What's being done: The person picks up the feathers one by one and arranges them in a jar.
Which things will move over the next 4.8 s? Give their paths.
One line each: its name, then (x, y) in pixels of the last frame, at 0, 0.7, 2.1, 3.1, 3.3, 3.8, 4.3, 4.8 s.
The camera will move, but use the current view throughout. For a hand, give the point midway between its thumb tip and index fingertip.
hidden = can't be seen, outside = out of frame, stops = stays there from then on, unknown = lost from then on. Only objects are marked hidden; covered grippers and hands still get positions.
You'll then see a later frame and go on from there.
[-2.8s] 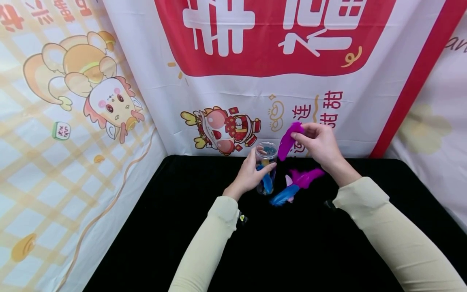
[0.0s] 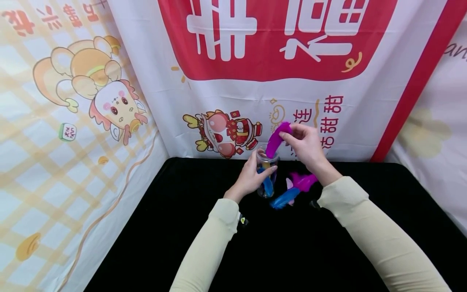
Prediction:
magenta feather: (277, 139) (273, 144) (269, 153) (269, 163) (269, 166) (269, 178) stops
right hand: (277, 133) (272, 139) (266, 145) (265, 150) (265, 150) (265, 149) (268, 148) (274, 150)

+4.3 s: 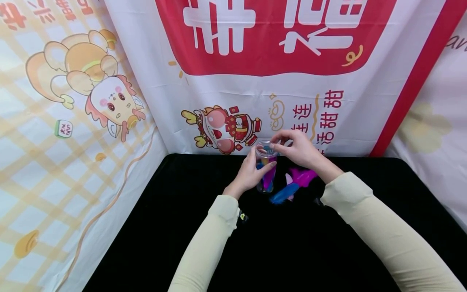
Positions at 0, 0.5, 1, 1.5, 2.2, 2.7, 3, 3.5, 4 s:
right hand: (267, 144) (273, 146) (279, 150) (286, 152) (294, 156) (298, 158) (300, 161) (302, 165) (305, 168)

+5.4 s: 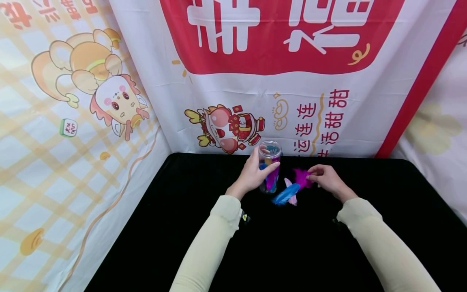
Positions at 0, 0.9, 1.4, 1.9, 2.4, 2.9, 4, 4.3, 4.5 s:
magenta feather: (304, 178) (300, 176) (302, 173) (307, 171) (311, 169) stops
right hand: (303, 175) (295, 177) (298, 173) (305, 168) (310, 164) (310, 162) stops

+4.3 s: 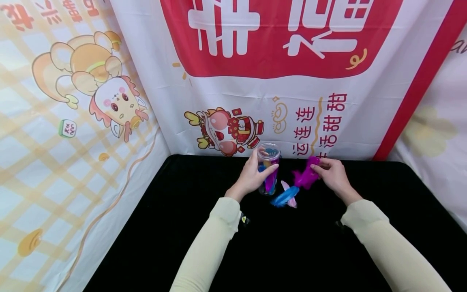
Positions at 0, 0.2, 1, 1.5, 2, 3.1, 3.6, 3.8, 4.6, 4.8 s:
magenta feather: (310, 170) (309, 168) (305, 164) (304, 162) (303, 159) (295, 156) (291, 154) (289, 153) (287, 147) (288, 145)
right hand: (307, 164) (306, 162) (303, 158) (302, 155) (302, 154) (293, 149) (289, 147) (287, 146) (284, 141) (286, 140)

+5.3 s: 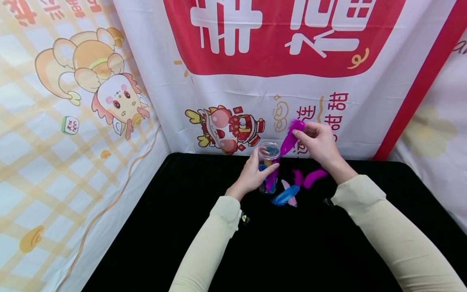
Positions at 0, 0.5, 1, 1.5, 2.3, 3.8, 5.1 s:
magenta feather: (291, 138) (288, 134) (283, 135) (278, 138) (275, 145) (272, 153) (272, 158)
right hand: (293, 135) (286, 127) (281, 129) (275, 132) (271, 138) (268, 148) (269, 148)

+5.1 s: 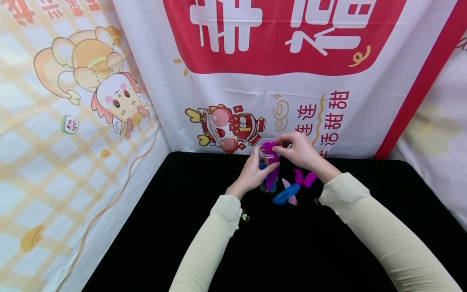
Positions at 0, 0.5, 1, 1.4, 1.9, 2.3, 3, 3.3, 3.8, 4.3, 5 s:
magenta feather: (271, 157) (271, 176) stops
right hand: (268, 147) (270, 146) (274, 145) (277, 146) (281, 147) (285, 150) (291, 158) (293, 162) (298, 168) (299, 173) (299, 176)

